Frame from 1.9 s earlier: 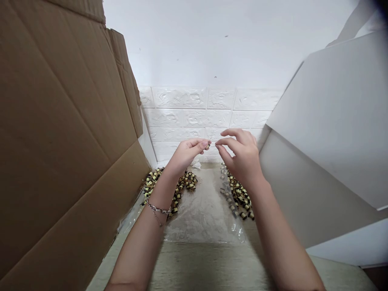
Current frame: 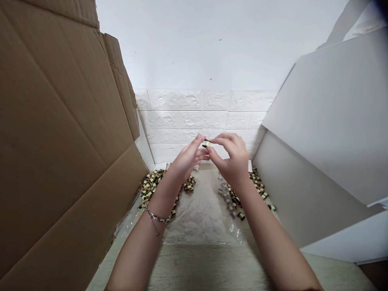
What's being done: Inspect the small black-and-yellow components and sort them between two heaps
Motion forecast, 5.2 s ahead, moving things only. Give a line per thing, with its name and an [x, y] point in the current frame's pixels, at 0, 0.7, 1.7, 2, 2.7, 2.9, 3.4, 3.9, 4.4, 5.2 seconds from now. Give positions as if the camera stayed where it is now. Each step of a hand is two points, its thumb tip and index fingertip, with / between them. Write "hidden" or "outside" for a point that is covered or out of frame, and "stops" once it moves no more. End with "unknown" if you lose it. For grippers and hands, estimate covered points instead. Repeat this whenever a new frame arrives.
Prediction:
left hand: [200, 136]/[207, 138] [209, 150]/[208, 135] stops
right hand: [211, 147]/[210, 142] [212, 142]/[210, 145] [213, 146]/[213, 142] [214, 146]/[213, 146] [215, 144]/[214, 146] [216, 144]/[215, 145] [222, 141]/[220, 144] [212, 147]/[210, 147] stops

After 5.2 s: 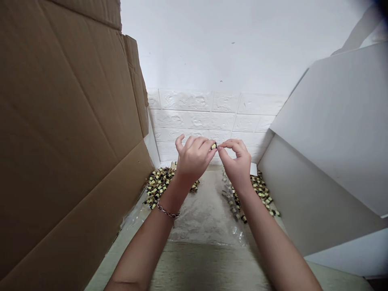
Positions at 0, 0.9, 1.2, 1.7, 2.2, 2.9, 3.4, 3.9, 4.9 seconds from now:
right hand: [221, 148]/[220, 148] [225, 149]/[223, 149] [226, 149]/[224, 149] [224, 147]/[223, 147] [225, 146]/[223, 149] [227, 144]/[226, 149] [226, 146]/[226, 150] [219, 149]/[219, 150] [238, 147]/[235, 144]

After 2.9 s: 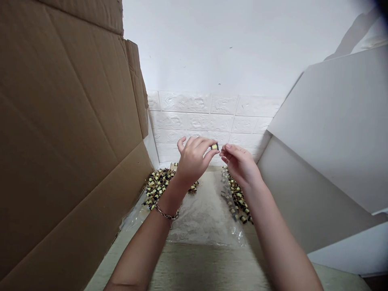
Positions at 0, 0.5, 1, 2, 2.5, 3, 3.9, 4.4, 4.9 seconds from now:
right hand: [226, 145]/[225, 149] [225, 147]/[225, 150] [218, 150]/[218, 150] [236, 148]/[234, 145] [232, 148]/[232, 146] [230, 151]/[229, 154] [237, 142]/[235, 144] [224, 150]/[222, 147] [226, 147]/[223, 151]

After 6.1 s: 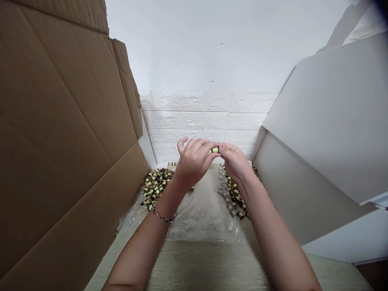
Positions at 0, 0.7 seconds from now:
small black-and-yellow component: [215, 150] [208, 140]
left hand: [219, 153]/[217, 148] [208, 144]/[208, 138]

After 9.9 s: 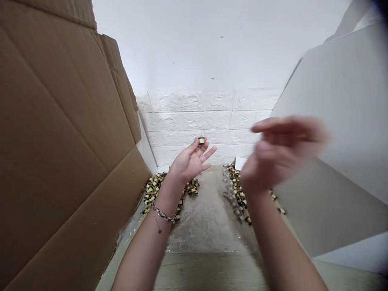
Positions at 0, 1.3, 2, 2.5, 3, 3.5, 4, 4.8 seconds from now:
small black-and-yellow component: [201, 141] [201, 145] [209, 147] [215, 149] [210, 149] [210, 148] [207, 144] [208, 152]
left hand: [198, 138]/[203, 140] [199, 143]/[206, 149] [198, 143]/[213, 150] [216, 152]/[209, 142] [217, 152]/[213, 144] [215, 151]/[215, 145] [211, 146]/[206, 141] [205, 147]/[211, 149]
right hand: [256, 145]/[269, 122] [201, 157]/[198, 156] [208, 152]/[205, 152] [218, 140]/[219, 140] [217, 140]/[217, 139] [219, 140]/[217, 137] [211, 148]/[208, 145] [213, 151]/[210, 151]

